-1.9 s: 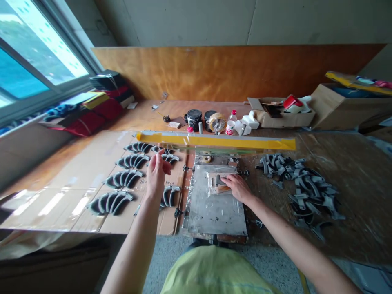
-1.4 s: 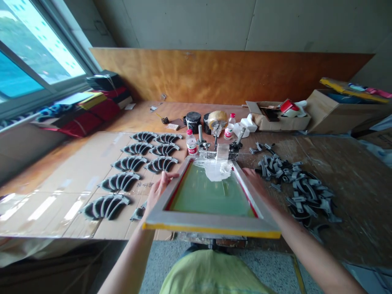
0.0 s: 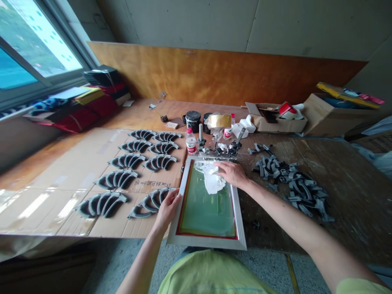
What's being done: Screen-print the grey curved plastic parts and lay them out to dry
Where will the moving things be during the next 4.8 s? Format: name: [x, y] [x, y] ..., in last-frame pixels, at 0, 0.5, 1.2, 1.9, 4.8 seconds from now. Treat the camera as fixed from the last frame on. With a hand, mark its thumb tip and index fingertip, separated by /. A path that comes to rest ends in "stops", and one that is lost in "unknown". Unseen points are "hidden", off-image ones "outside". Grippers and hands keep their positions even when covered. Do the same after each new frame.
yellow-edged screen-printing frame: [208, 203] [218, 166] [241, 148] stops
nested bunch of grey curved parts: [157, 198] [157, 198] [159, 198] [157, 179] [159, 183]
grey curved plastic part: [138, 213] [138, 213] [142, 208] [141, 181] [147, 184]
grey curved plastic part: hidden [221, 182] [136, 214] [136, 183] hidden
grey curved plastic part: hidden hidden [221, 185] [219, 184] [158, 214]
left hand: [181, 194]/[180, 190] [168, 155]/[176, 159] [170, 201]/[160, 203] [163, 187]/[156, 182] [155, 181]/[159, 187]

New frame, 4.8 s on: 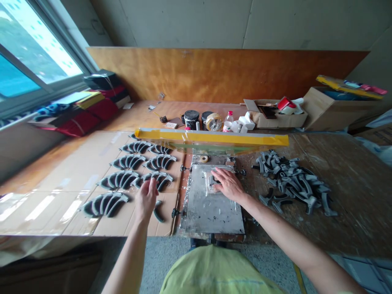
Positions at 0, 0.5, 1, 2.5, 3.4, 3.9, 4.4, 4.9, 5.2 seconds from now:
yellow-edged screen-printing frame: [211, 143] [208, 188] [208, 199] [210, 143] [210, 143] [211, 160] [209, 181] [208, 198] [208, 198]
small white squeegee: hidden [222, 164] [216, 166] hidden hidden hidden [216, 163] [216, 179] [216, 187]
grey curved plastic part: [216, 180] hidden hidden [220, 181] hidden hidden [150, 216] stops
left hand: [154, 180]/[159, 186] [166, 171]/[176, 176] [182, 195]/[181, 189] [174, 157]/[180, 160] unknown
right hand: [214, 186]/[212, 173] [235, 168]/[233, 168] [220, 169]/[218, 169] [223, 183]/[222, 178] [226, 185]/[222, 183] [226, 183]/[221, 176] [218, 165]/[216, 164] [224, 179]/[220, 183] [223, 184]/[217, 184]

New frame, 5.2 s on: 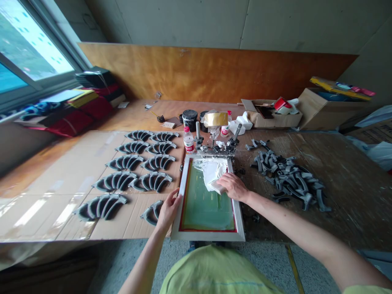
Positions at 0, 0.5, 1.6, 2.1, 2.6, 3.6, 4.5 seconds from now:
yellow-edged screen-printing frame: [208, 198] [212, 184] [209, 141] [209, 141] [211, 180] [207, 198] [214, 152]
small white squeegee: [216, 186] [222, 162] [222, 162] [222, 162] [222, 162] [214, 176] hidden
grey curved plastic part: hidden hidden [275, 202] [218, 182] hidden hidden [220, 180]
left hand: [181, 195]/[180, 190] [166, 168]/[177, 171] [141, 225]/[145, 236] [155, 174]/[155, 180] [164, 167]/[174, 172] [181, 197]/[181, 194] [163, 149]/[174, 153]
right hand: [223, 183]/[217, 184] [233, 151]/[233, 144] [279, 202]/[275, 202] [216, 185]/[213, 186] [235, 170]/[230, 166] [223, 177]/[218, 180] [226, 176]/[226, 168]

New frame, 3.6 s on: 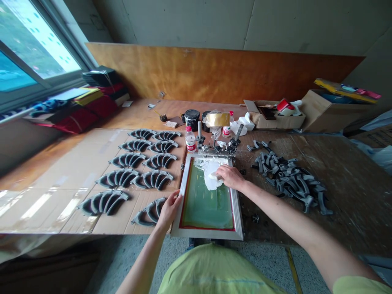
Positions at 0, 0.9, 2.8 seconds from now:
yellow-edged screen-printing frame: [208, 197] [215, 151] [221, 143]
left hand: [182, 195]/[182, 192] [165, 147]/[175, 151] unknown
right hand: [224, 177]/[219, 180] [227, 176]/[227, 168] [236, 183]/[235, 182]

